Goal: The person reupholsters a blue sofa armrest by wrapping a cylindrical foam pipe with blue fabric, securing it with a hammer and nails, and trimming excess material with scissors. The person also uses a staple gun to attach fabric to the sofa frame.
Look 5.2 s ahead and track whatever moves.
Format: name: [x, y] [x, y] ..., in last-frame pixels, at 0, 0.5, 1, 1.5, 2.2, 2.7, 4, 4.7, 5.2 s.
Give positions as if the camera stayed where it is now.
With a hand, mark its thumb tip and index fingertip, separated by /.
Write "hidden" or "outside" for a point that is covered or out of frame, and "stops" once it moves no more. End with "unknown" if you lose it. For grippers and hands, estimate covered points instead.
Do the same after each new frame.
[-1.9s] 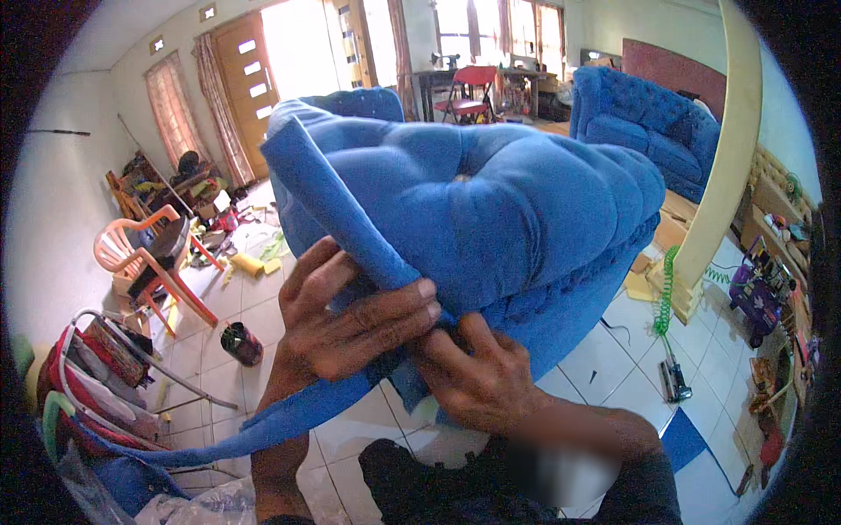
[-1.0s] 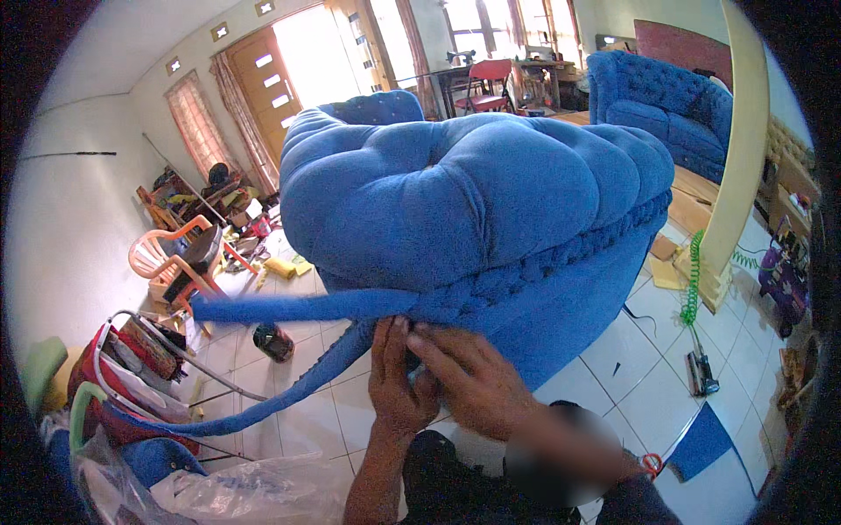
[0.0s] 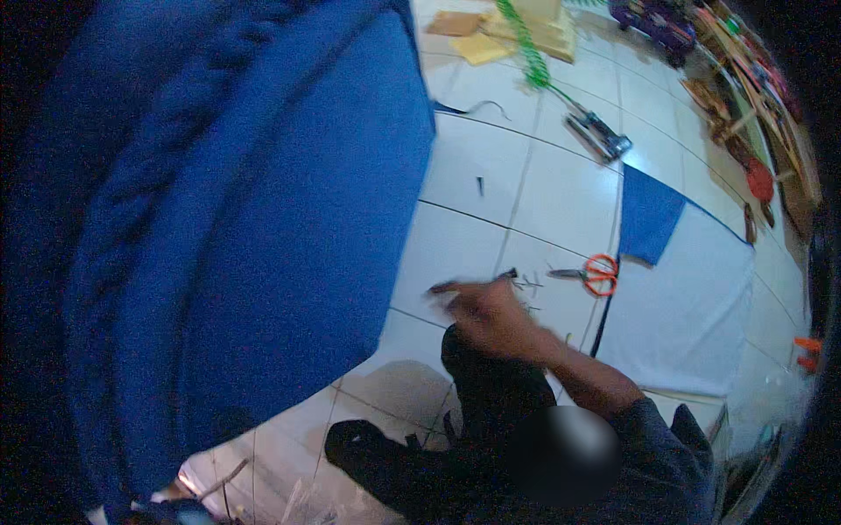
claw hammer: [506, 277] [506, 277] [506, 277] [506, 277] [506, 277] [518, 286] outside [362, 474] [398, 474]
few small nails: hidden hidden [464, 231] [119, 485] [108, 463] hidden hidden hidden hidden
left hand: [149, 456]/[116, 443] [148, 481]/[122, 478] [144, 435]/[114, 447] [153, 450]/[116, 439] [128, 464]/[108, 459] [122, 451]/[111, 457] [123, 453]/[112, 458] [120, 459]/[104, 457] [118, 461]/[98, 457]
right hand: [452, 314]/[441, 299] [553, 270]/[560, 266] [464, 241]/[460, 228] [139, 512]/outside [128, 490]/[120, 504] [515, 300]/[526, 284] [306, 459]/[257, 486] [342, 408]/[307, 414] [362, 405]/[326, 405]

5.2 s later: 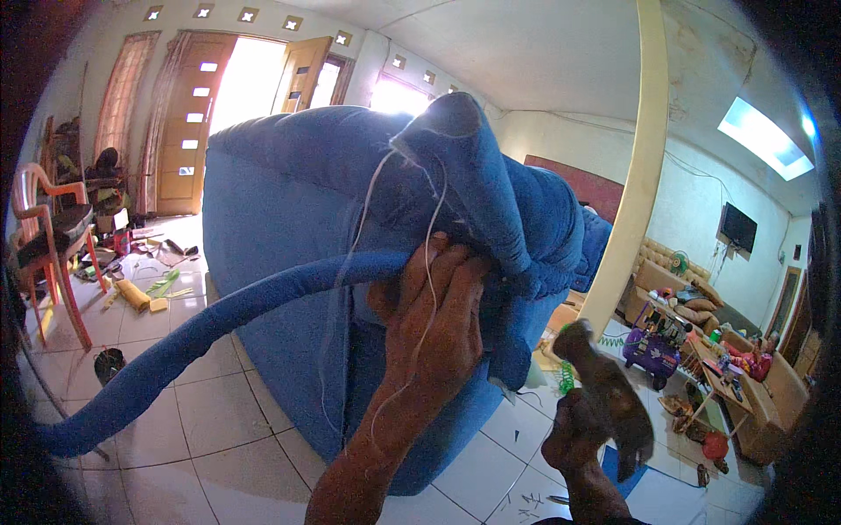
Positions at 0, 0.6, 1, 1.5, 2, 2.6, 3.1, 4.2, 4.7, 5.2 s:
long blue fabric-covered foam tube: [204, 325] [194, 331] [186, 333] [197, 333] [196, 339] [194, 295] [208, 307] [194, 322] [190, 325] [200, 321]
claw hammer: [598, 400] [546, 339] [557, 352] [572, 367] [558, 376] [568, 378] [575, 377] [605, 361] [600, 357] [587, 349]
left hand: [470, 287]/[475, 264] [459, 294]/[465, 259] [463, 287]/[459, 259] [479, 290]/[462, 264] [492, 295]/[472, 274] [506, 286]/[484, 280] [464, 289]/[459, 270] [469, 294]/[474, 272] [469, 296]/[471, 277] [501, 285]/[474, 259]
right hand: [556, 409]/[562, 386] [537, 392]/[551, 351] [540, 396]/[567, 355] [544, 408]/[561, 384] [538, 416]/[546, 397] [544, 421]/[545, 403] [541, 422]/[562, 389] [578, 400]/[591, 350] [582, 402]/[595, 356] [567, 403]/[596, 363]

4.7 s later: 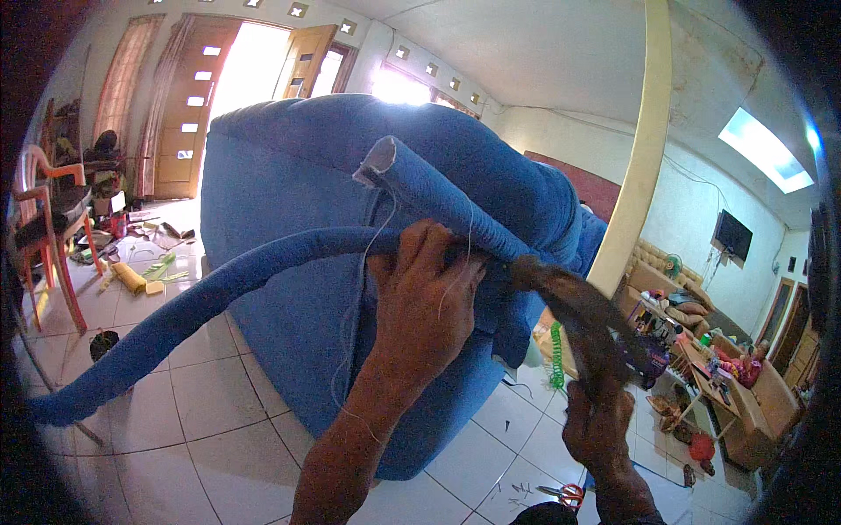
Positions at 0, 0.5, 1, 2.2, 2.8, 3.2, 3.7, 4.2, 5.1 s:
long blue fabric-covered foam tube: [197, 302] [214, 294] [240, 278] [290, 252] [298, 224] [275, 248] [243, 245] [235, 235] [224, 232]
claw hammer: [594, 344] [581, 337] [583, 371] [585, 375] [580, 374] [564, 368] [550, 321] [566, 314] [517, 329]
left hand: [472, 279]/[475, 262] [503, 270]/[478, 245] [494, 277]/[480, 264] [513, 242]/[495, 227] [505, 240]/[473, 214] [479, 247]/[470, 232] [459, 250]/[464, 235] [458, 256]/[462, 242] [455, 265]/[465, 255]
right hand: [576, 388]/[589, 343] [561, 390]/[589, 352] [554, 423]/[575, 389] [551, 425]/[551, 406] [550, 424]/[548, 406] [533, 423]/[552, 389] [527, 386]/[551, 342] [536, 376]/[562, 333] [480, 389]/[514, 351]

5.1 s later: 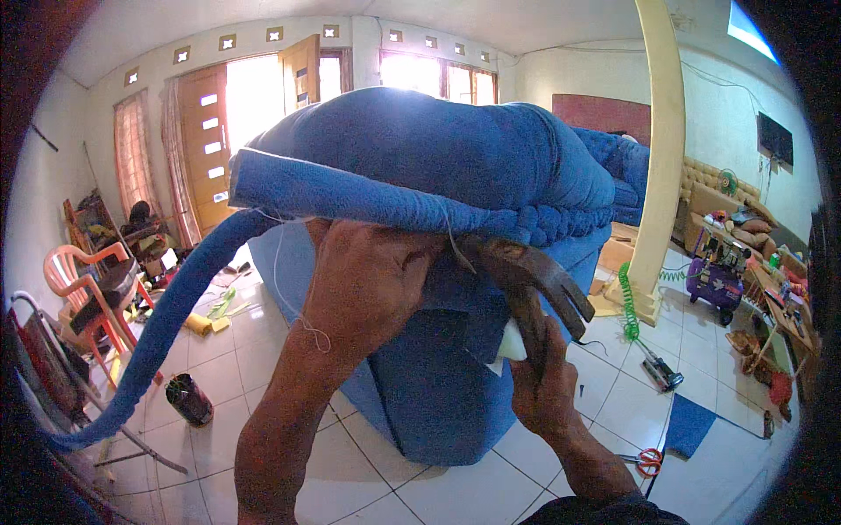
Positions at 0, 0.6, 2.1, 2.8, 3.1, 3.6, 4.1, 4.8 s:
short blue fabric tube: [368, 197] [368, 197] [459, 117] [492, 90] [474, 104] [465, 108] [426, 162] [366, 178]
long blue fabric-covered foam tube: [177, 295] [181, 322] [153, 501] [153, 501] [183, 479] [178, 485] [173, 471] [204, 523]
blue tube stub with exposed foam tip: [493, 328] [493, 328] [493, 328] [442, 239] [435, 206] [431, 203] [430, 234] [414, 233]
claw hammer: [526, 304] [634, 366] [510, 491] [501, 489] stops
left hand: [434, 250]/[444, 235] [428, 245]/[432, 226] [477, 162]/[448, 147] [483, 144]/[453, 129] [437, 301]/[430, 289] [432, 208]/[423, 197] [412, 209]/[401, 199] [415, 203]/[407, 196]
right hand: [516, 369]/[545, 324] [526, 369]/[560, 318] [520, 507]/[525, 492] [467, 258]/[469, 230] [450, 230]/[466, 230] [445, 248]/[452, 234] [470, 305]/[472, 265] [463, 227]/[472, 201]

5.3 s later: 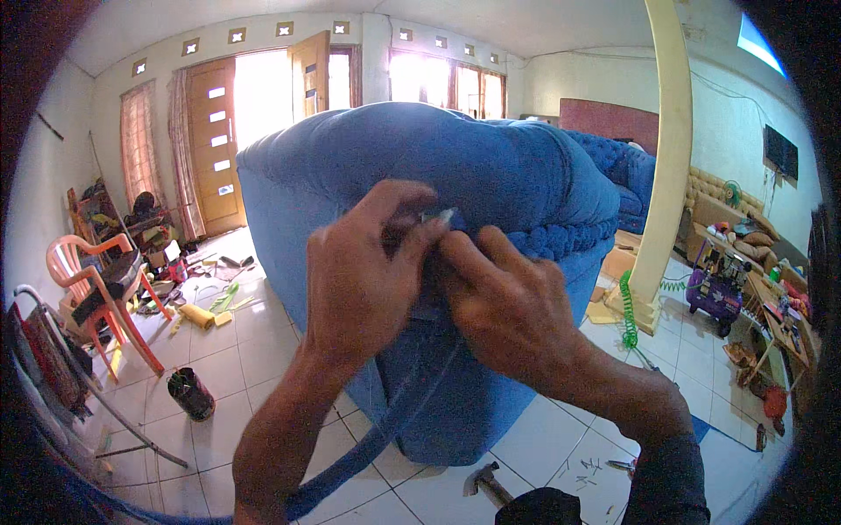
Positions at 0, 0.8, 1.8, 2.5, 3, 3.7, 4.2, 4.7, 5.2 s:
short blue fabric tube: [427, 249] [400, 263] [437, 217] [363, 228] stops
blue tube stub with exposed foam tip: [442, 220] [431, 231] [423, 247] hidden hidden hidden hidden hidden hidden
small nail: hidden hidden hidden hidden [562, 438] [588, 484] [595, 478] [588, 445] [561, 357]
left hand: [434, 228]/[422, 207] [388, 289]/[432, 254] [396, 223]/[439, 195] [400, 280]/[413, 253] [324, 298]/[328, 240] [412, 334]/[413, 256] [441, 331]/[437, 258] [456, 310]/[451, 240] [452, 323]/[446, 246]
right hand: [462, 291]/[452, 275] [494, 317]/[496, 262] [472, 340]/[466, 258] [461, 341]/[453, 260] [557, 456]/[558, 441] [601, 475]/[605, 473] [590, 480]/[597, 476] [585, 443]/[588, 436] [570, 382]/[573, 374]

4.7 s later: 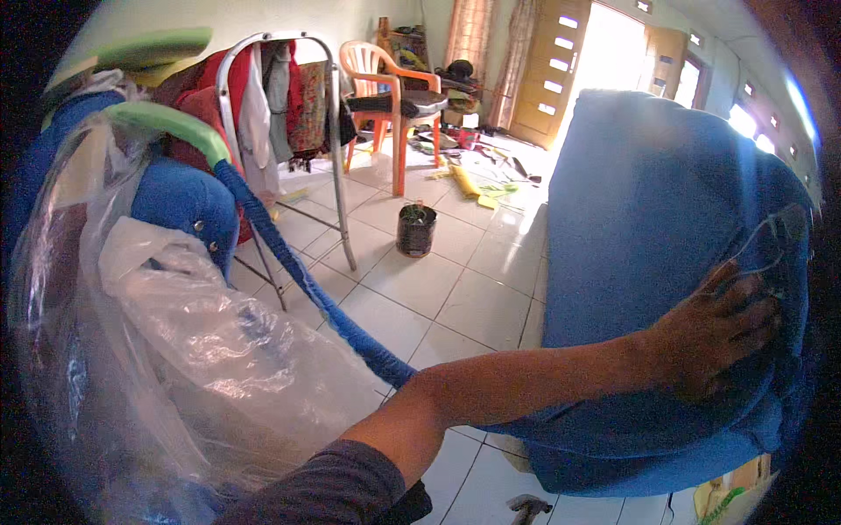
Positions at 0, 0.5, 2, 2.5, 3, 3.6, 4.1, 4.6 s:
claw hammer: [528, 512] [528, 512] outside [640, 524] [783, 380] [791, 375] [794, 380] [779, 385]
small nail: outside [704, 483] hidden hidden [772, 304] stops
right hand: outside [681, 509]/[690, 505] outside outside [732, 465]/[763, 424] [732, 469]/[775, 429] unknown

